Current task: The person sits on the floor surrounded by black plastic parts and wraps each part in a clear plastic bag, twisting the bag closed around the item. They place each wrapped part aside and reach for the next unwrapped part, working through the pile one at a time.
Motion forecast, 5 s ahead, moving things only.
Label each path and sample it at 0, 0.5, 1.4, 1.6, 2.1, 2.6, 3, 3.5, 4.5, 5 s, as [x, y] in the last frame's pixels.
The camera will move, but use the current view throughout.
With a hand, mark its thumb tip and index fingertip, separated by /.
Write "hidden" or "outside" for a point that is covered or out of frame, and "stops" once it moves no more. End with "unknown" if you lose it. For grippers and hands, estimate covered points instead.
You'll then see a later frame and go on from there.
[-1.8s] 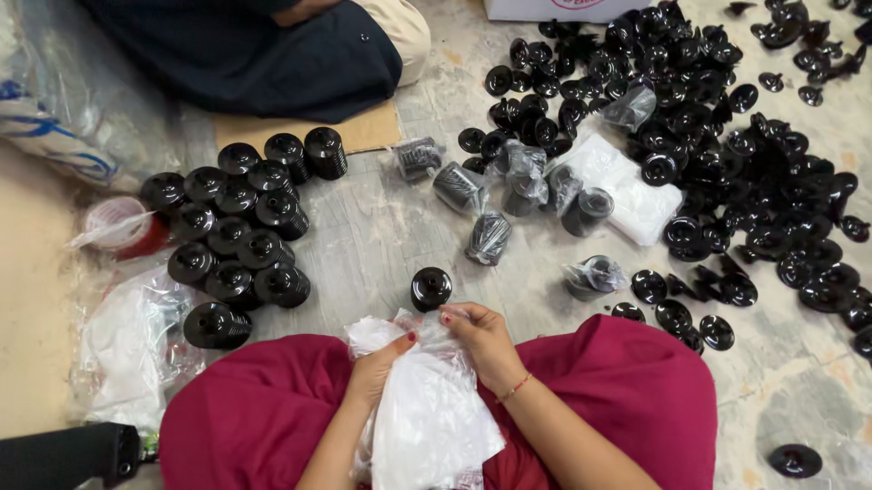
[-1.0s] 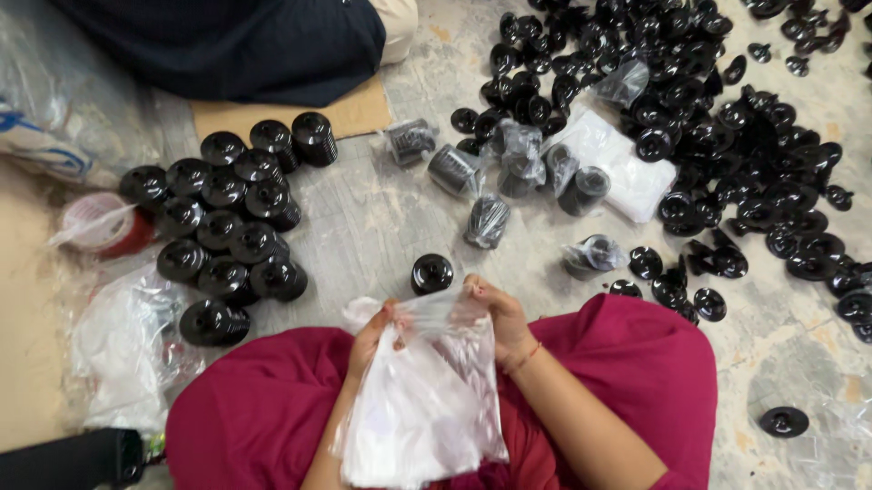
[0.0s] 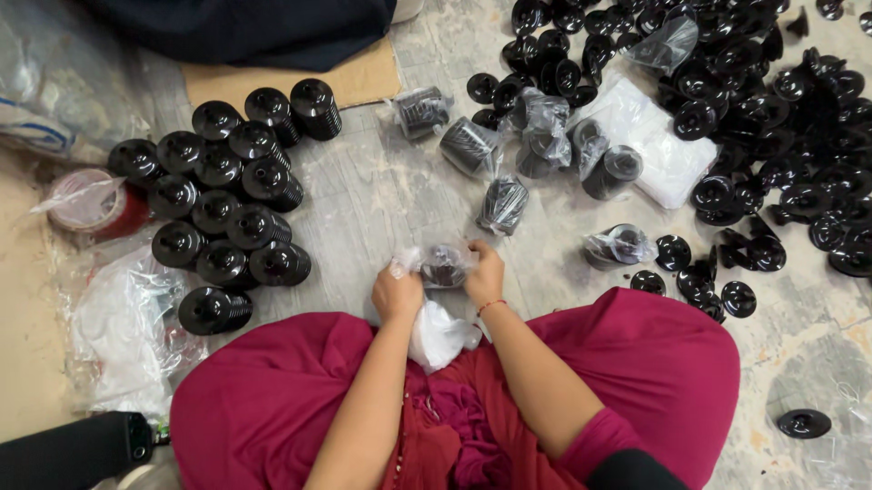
bundle of clear plastic bags: [433, 324] [361, 411] [414, 403] [389, 371] [357, 460] [428, 399] [419, 406] [429, 431] [273, 387] [408, 406]
stack of black plastic discs: [443, 267] [494, 435] [501, 375] [487, 362] outside [485, 410] [480, 414] [483, 398] [452, 389] [462, 308]
clear plastic bag: [444, 263] [489, 424] [497, 351] [484, 334] [502, 460] [488, 386] [482, 388] [483, 374] [453, 364] [464, 294]
left hand: [412, 270]/[404, 272] [397, 412]/[410, 390] [466, 353]/[465, 328] [418, 356]/[430, 310] [377, 410]/[406, 384] [479, 369]/[495, 345] [465, 363]/[470, 349] [465, 367]/[471, 346] [397, 371]/[405, 362] [428, 338]/[419, 311]
right hand: [471, 256]/[468, 235] [565, 405]/[551, 401] [514, 316]/[514, 307] [522, 327]/[506, 315] [584, 424]/[589, 433] [508, 334]/[499, 326] [493, 373]/[494, 373] [502, 389]/[494, 378] [524, 363]/[513, 359] [525, 307]/[518, 299]

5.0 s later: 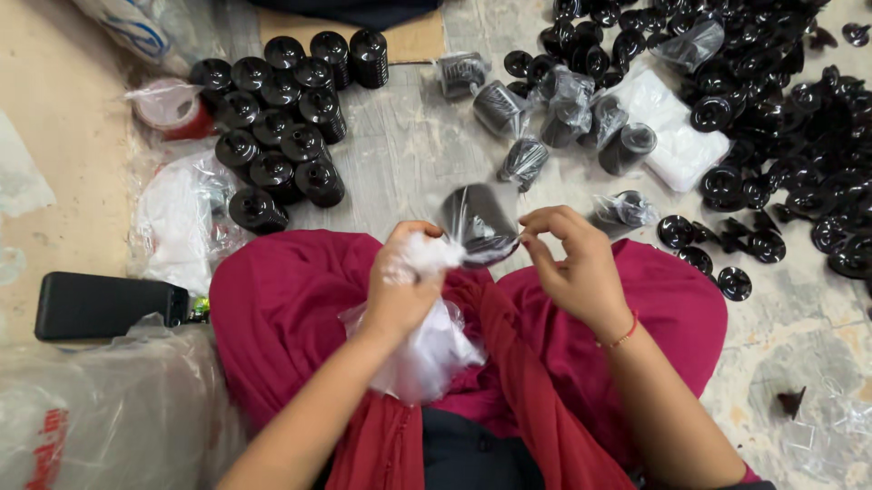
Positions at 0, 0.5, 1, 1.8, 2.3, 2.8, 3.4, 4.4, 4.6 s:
bundle of clear plastic bags: [416, 324] [434, 361] [438, 354] [433, 370] [435, 361] [424, 361] [427, 376] [413, 370] [419, 364]
stack of black plastic discs: [478, 223] [496, 308] [500, 322] [494, 348] [484, 336] [490, 340] [489, 354] [483, 334] [494, 336]
clear plastic bag: [480, 227] [496, 308] [499, 318] [493, 345] [485, 333] [488, 336] [489, 350] [486, 332] [493, 333]
left hand: [442, 266]/[437, 241] [465, 350]/[488, 326] [481, 314]/[486, 300] [479, 336]/[489, 321] [477, 313]/[478, 303] [461, 323]/[467, 311] [478, 337]/[479, 323] [471, 352]/[471, 335] [456, 353]/[460, 332]
right hand: [534, 243]/[528, 235] [504, 280]/[504, 273] [507, 312]/[505, 317] [506, 317]/[499, 307] [506, 313]/[504, 299] [488, 339]/[489, 298] [490, 349]/[479, 341] [518, 317]/[521, 331] [513, 320]/[513, 319]

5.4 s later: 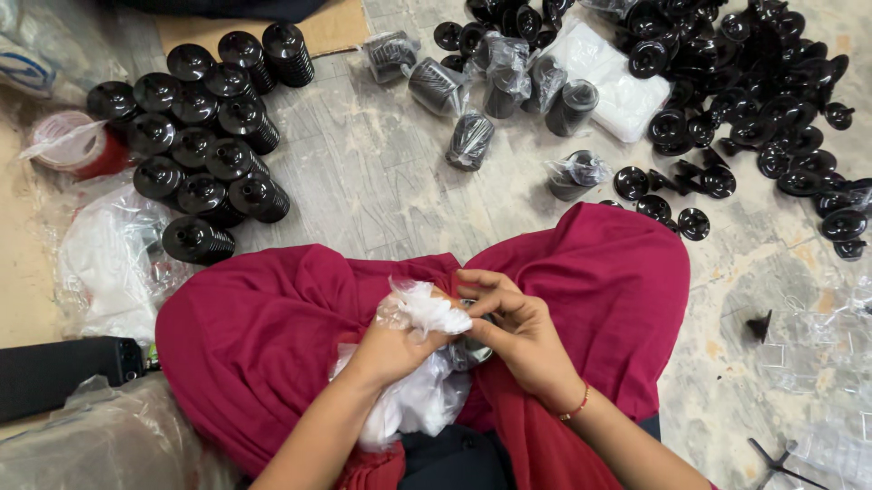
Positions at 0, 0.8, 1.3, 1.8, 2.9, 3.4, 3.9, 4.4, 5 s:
bundle of clear plastic bags: [413, 374] [410, 371] [412, 373] [409, 368] [404, 371] [372, 363] [372, 359] [372, 330] [423, 295]
stack of black plastic discs: [473, 340] [461, 343] [461, 349] [451, 347] [466, 334] [454, 313] [450, 307] [483, 58] [498, 55]
clear plastic bag: [473, 339] [460, 340] [460, 347] [452, 343] [463, 332] [454, 312] [453, 307] [488, 59] [502, 53]
left hand: [459, 329]/[457, 316] [443, 331]/[447, 311] [447, 332]/[450, 315] [447, 321]/[450, 309] [445, 324]/[446, 307] [438, 326]/[438, 313] [445, 332]/[449, 322] [395, 330]/[382, 274] [414, 243]/[412, 225]
right hand: [467, 326]/[465, 317] [482, 309]/[477, 303] [469, 321]/[460, 309] [471, 321]/[468, 308] [456, 334]/[449, 318] [464, 324]/[452, 319] [480, 301]/[479, 293] [484, 167]/[490, 105] [425, 291]/[420, 272]

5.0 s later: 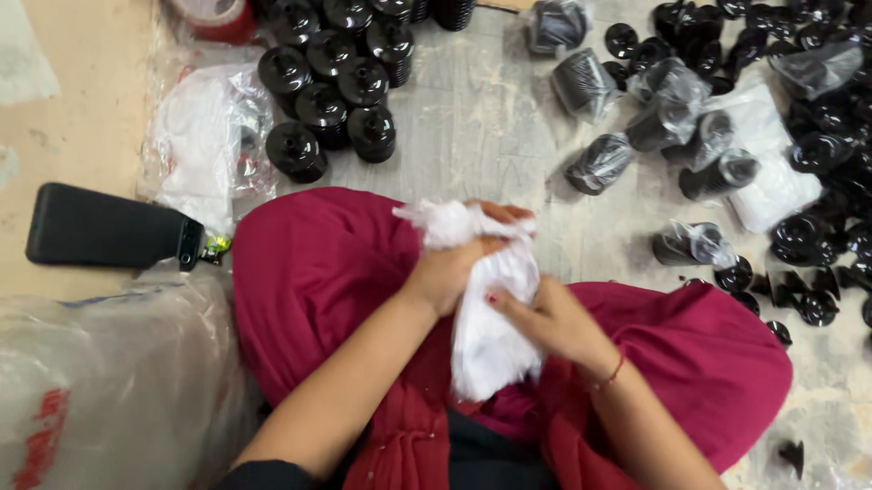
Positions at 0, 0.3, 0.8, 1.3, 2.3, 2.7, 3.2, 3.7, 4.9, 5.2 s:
bundle of clear plastic bags: [488, 297] [503, 303] [533, 326] [514, 280] [484, 344] [485, 344] [487, 345] [471, 340] [473, 272] [469, 268]
stack of black plastic discs: [372, 132] [372, 132] [413, 154] [534, 212] [527, 213] [527, 213] [527, 213] [527, 213] [527, 213] [523, 227]
clear plastic bag: hidden hidden hidden hidden hidden hidden [516, 308] [516, 315] [504, 243] [501, 239]
left hand: [503, 243]/[508, 224] [484, 212]/[489, 199] [527, 243]/[522, 247] [521, 211]/[514, 237] [495, 252]/[494, 254] [498, 267]/[496, 239] [495, 274]/[492, 239] [483, 251]/[483, 233] [476, 220]/[470, 207] [476, 213]/[471, 210]
right hand: [492, 295]/[490, 271] [425, 193]/[421, 152] [424, 182]/[405, 163] [538, 238]/[530, 211] [536, 263]/[533, 265] [542, 256]/[530, 259] [550, 258]/[540, 253] [555, 257]/[550, 262] [532, 210]/[530, 214] [532, 209]/[524, 211]

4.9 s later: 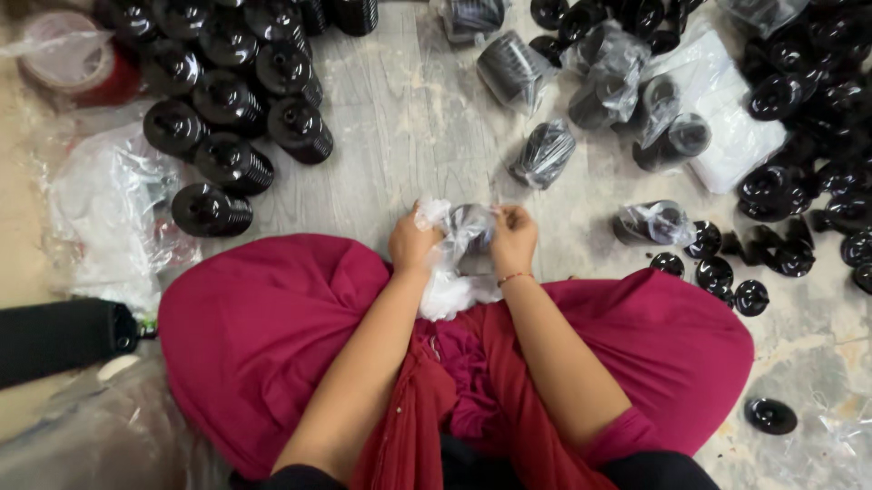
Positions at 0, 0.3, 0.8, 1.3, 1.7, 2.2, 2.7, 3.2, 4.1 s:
bundle of clear plastic bags: [444, 272] [440, 268] [343, 351] [320, 365] [383, 390] [379, 393] [388, 388] [337, 331] [428, 387]
stack of black plastic discs: [470, 229] [467, 242] outside outside outside outside outside outside outside
clear plastic bag: [470, 238] [467, 234] [497, 333] [483, 365] [493, 349] [504, 356] [492, 354] [503, 308] [499, 323]
left hand: [438, 219]/[431, 205] [438, 211]/[433, 207] [437, 365]/[435, 362] [366, 328]/[361, 297] [459, 384]/[467, 353] [449, 394]/[478, 345] [456, 388]/[449, 362] [444, 326]/[459, 299] [490, 363]/[503, 348]
right hand: [493, 199]/[492, 204] [492, 199]/[486, 202] [522, 402]/[512, 380] [534, 373]/[538, 371] [521, 367]/[522, 355] [538, 372]/[529, 368] [544, 361]/[530, 348] [569, 322]/[547, 303] [524, 303]/[523, 300]

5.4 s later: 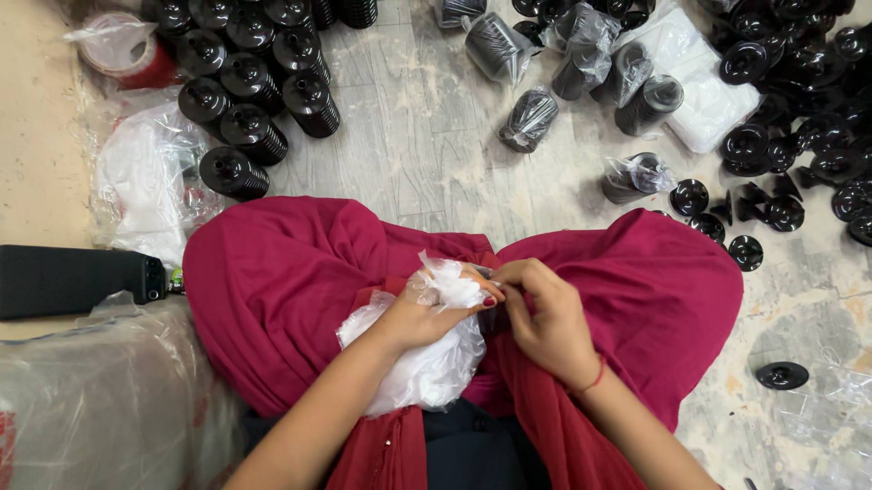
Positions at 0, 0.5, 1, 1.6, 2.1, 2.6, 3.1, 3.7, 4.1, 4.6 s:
bundle of clear plastic bags: [425, 343] [422, 335] [431, 346] [389, 333] [382, 325] [406, 335] [399, 345] [398, 345] [400, 340] [386, 342]
stack of black plastic discs: [492, 297] [485, 303] [494, 306] [472, 301] [488, 302] [483, 307] [477, 316] [470, 322] [465, 314] [473, 317]
clear plastic bag: [492, 293] [482, 299] [489, 304] [473, 301] [488, 299] [481, 303] [477, 313] [470, 319] stops
left hand: [481, 310]/[493, 295] [465, 299]/[471, 282] [466, 292]/[462, 281] [468, 316]/[471, 305] [467, 310]/[465, 299] [457, 289]/[466, 289] [466, 316]/[463, 296] [459, 316]/[463, 312] [448, 302]/[457, 293] [449, 306]/[448, 290]
right hand: [510, 286]/[502, 275] [482, 308]/[489, 281] [484, 302]/[478, 290] [484, 323]/[479, 314] [512, 287]/[515, 295] [489, 288]/[491, 290] [478, 311]/[476, 308] [478, 302]/[470, 289] [485, 306]/[478, 297] [460, 318]/[456, 295]

